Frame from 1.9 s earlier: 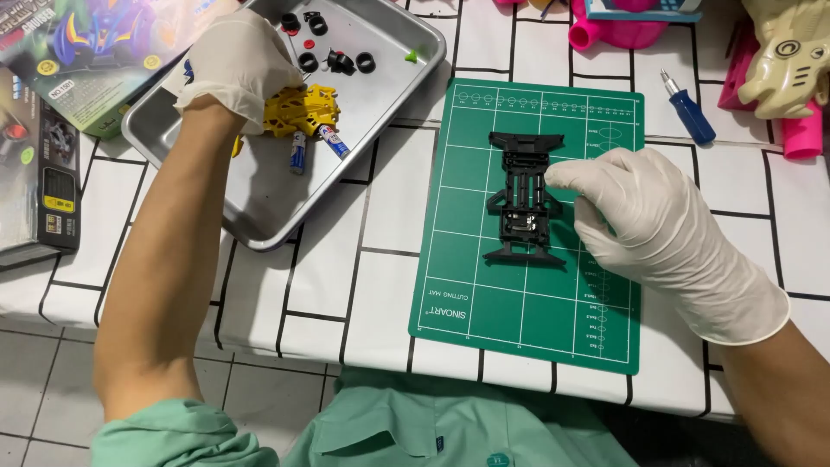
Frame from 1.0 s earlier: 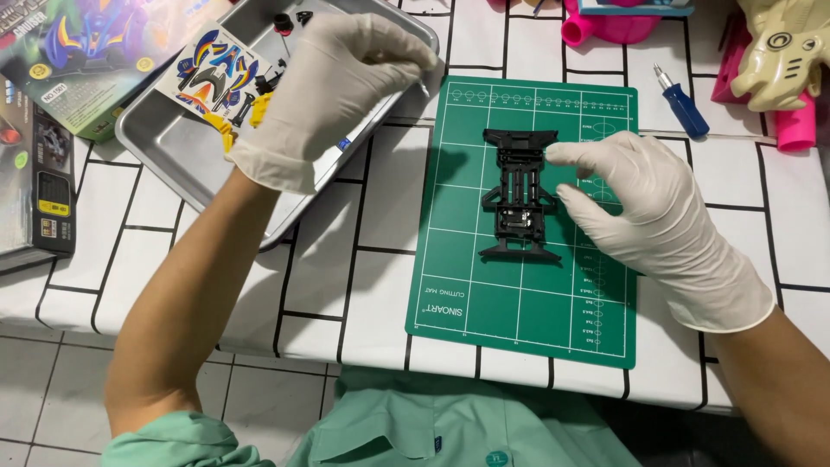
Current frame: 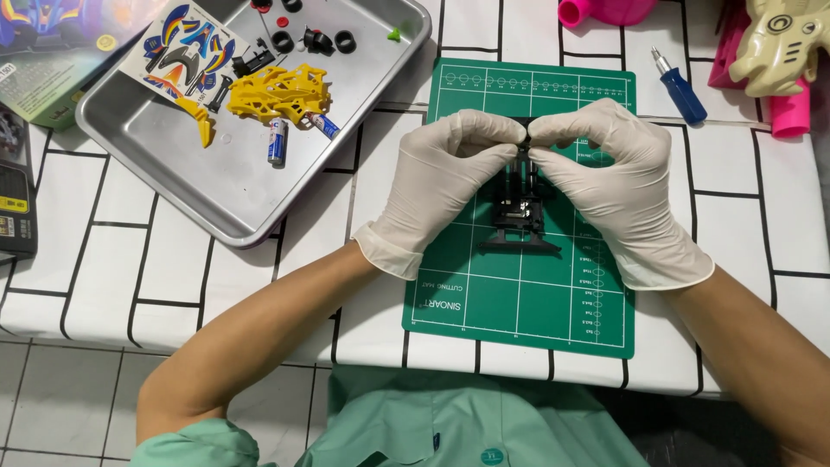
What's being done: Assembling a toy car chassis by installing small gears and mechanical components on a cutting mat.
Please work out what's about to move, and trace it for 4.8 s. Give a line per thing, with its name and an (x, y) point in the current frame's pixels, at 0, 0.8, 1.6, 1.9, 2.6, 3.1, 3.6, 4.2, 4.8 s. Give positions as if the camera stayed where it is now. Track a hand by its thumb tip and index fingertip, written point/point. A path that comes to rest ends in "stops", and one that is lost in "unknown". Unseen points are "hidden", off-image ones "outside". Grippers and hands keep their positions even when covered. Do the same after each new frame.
left hand: (517, 150)/(519, 134) (507, 173)/(505, 114) (509, 172)/(506, 126) (511, 173)/(506, 134) (511, 172)/(511, 132) (510, 174)/(508, 137) (509, 175)/(510, 136) (510, 173)/(513, 136) (509, 172)/(508, 128)
right hand: (527, 143)/(534, 135) (522, 130)/(513, 131) (517, 134)/(513, 136) (525, 135)/(510, 138) (533, 141)/(510, 138) (528, 131)/(522, 130) stops

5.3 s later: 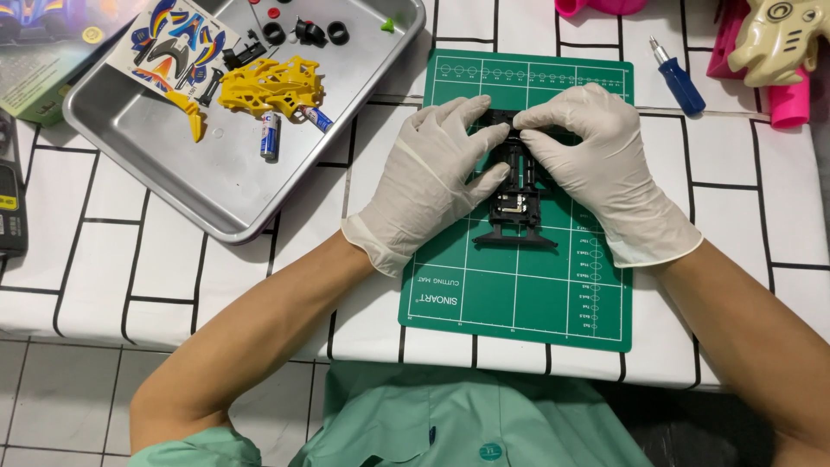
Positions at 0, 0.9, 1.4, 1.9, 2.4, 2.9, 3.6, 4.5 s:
left hand: (504, 168)/(504, 129) (344, 38)/(363, 19) (253, 29)/(253, 21) (255, 27)/(254, 22) (269, 9)/(268, 2) (478, 129)/(491, 113) (544, 154)/(553, 135) (500, 176)/(503, 127)
right hand: (520, 125)/(519, 121) (543, 113)/(539, 110) (550, 114)/(546, 111) (558, 112)/(554, 107) (557, 112)/(553, 104) (544, 118)/(543, 114) (517, 159)/(530, 113) (530, 126)/(528, 101)

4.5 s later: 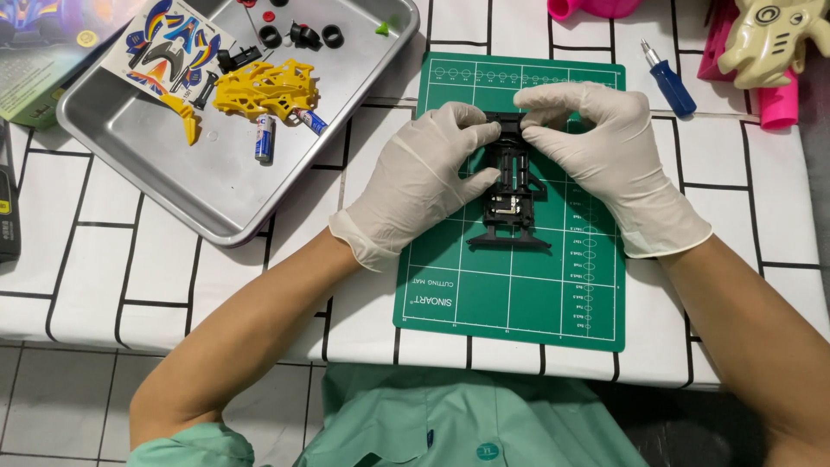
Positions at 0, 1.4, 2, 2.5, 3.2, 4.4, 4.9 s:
left hand: (494, 175)/(496, 126) (496, 172)/(499, 133) (490, 135)/(472, 74) (499, 137)/(482, 111) (508, 141)/(497, 111) (504, 147)/(500, 117) (503, 145)/(498, 120)
right hand: (523, 125)/(521, 100) (516, 126)/(508, 111) (512, 129)/(508, 112) (506, 126)/(509, 112) (531, 106)/(516, 106) (532, 110)/(516, 111) (519, 125)/(514, 120)

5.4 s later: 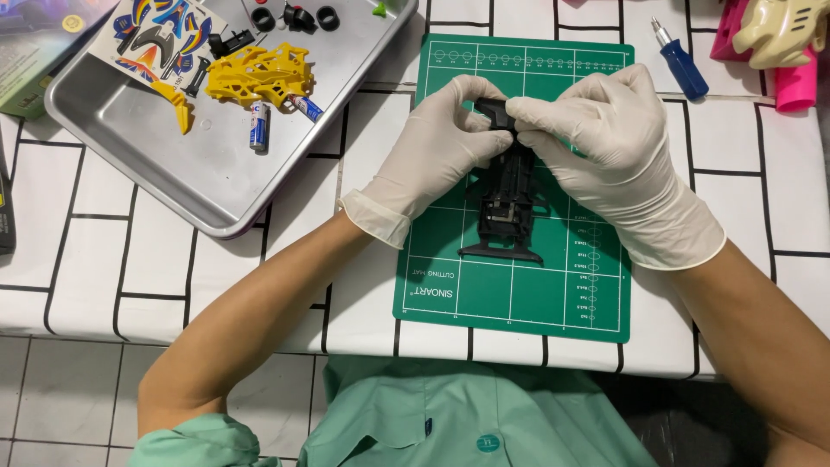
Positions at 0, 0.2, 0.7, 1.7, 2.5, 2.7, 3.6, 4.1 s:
black toy car chassis: (510, 182) (510, 183) (507, 187) (504, 188) (506, 200) (506, 199) (509, 195) (505, 190)
left hand: (509, 139)/(502, 109) (509, 140)/(500, 111) (509, 142)/(503, 115) (504, 140)/(500, 115) (501, 149)/(497, 128) (504, 148)/(497, 124) (507, 146)/(501, 123) (500, 141)/(496, 112)
right hand: (518, 106)/(513, 100) (518, 108)/(513, 104) (518, 116)/(503, 113) (508, 118)/(508, 115) (520, 125)/(498, 129) (524, 125)/(503, 128) (513, 126)/(510, 123) (521, 158)/(519, 113)

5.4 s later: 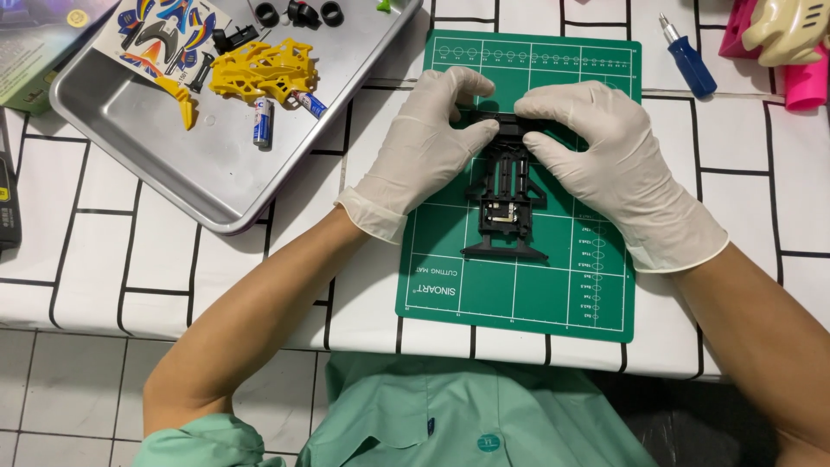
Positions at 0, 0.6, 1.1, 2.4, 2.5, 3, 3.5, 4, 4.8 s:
yellow toy car body shell: (263, 71) (263, 71) (263, 71) (187, 108) (187, 105) (134, 111) stops
left hand: (495, 125)/(490, 94) (453, 86)/(453, 67) (328, 59)/(323, 13) (253, 53)/(265, 37) (244, 41)/(265, 37) (282, 35)/(292, 18) (273, 10)/(292, 10) (461, 100)/(468, 70) (504, 195)/(534, 98)
right hand: (525, 133)/(521, 107) (534, 122)/(533, 105) (544, 117)/(541, 97) (547, 117)/(543, 95) (548, 115)/(543, 94) (550, 115)/(546, 94) (552, 114)/(548, 95) (548, 116)/(550, 94) (508, 157)/(511, 147)

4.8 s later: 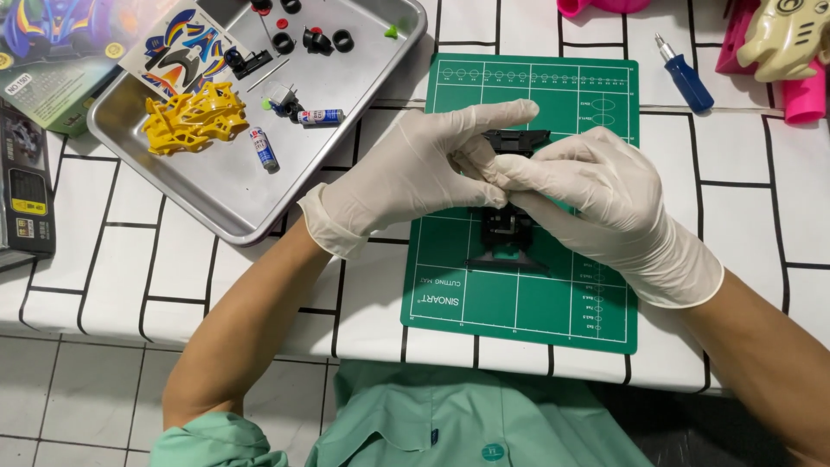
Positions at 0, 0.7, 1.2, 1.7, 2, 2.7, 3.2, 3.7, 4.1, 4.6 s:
small silver electric motor: (285, 104) hidden hidden hidden (478, 113) (515, 155) (518, 163) (519, 174) (524, 184) (520, 184)
tiny pinion gear: (501, 189) (508, 176) (525, 166) (541, 151) (553, 145) (547, 161) (547, 165) (542, 182) (539, 192) (535, 194)
left hand: (504, 204)/(529, 112) (371, 70)/(356, 67) (287, 97)/(282, 95) (282, 50)/(267, 51) (496, 135)/(497, 97) (535, 169)/(539, 129) (537, 172)/(540, 134) (525, 185)/(536, 161) (522, 187)/(540, 172) (507, 186)/(540, 180)
right hand: (506, 167)/(506, 158) (521, 157)/(513, 161) (530, 146)/(527, 148) (539, 143)/(544, 133) (551, 147)/(560, 120) (547, 166)/(549, 138) (544, 169)/(548, 144) (541, 187)/(550, 165) (539, 198)/(549, 178) (534, 197)/(548, 183)

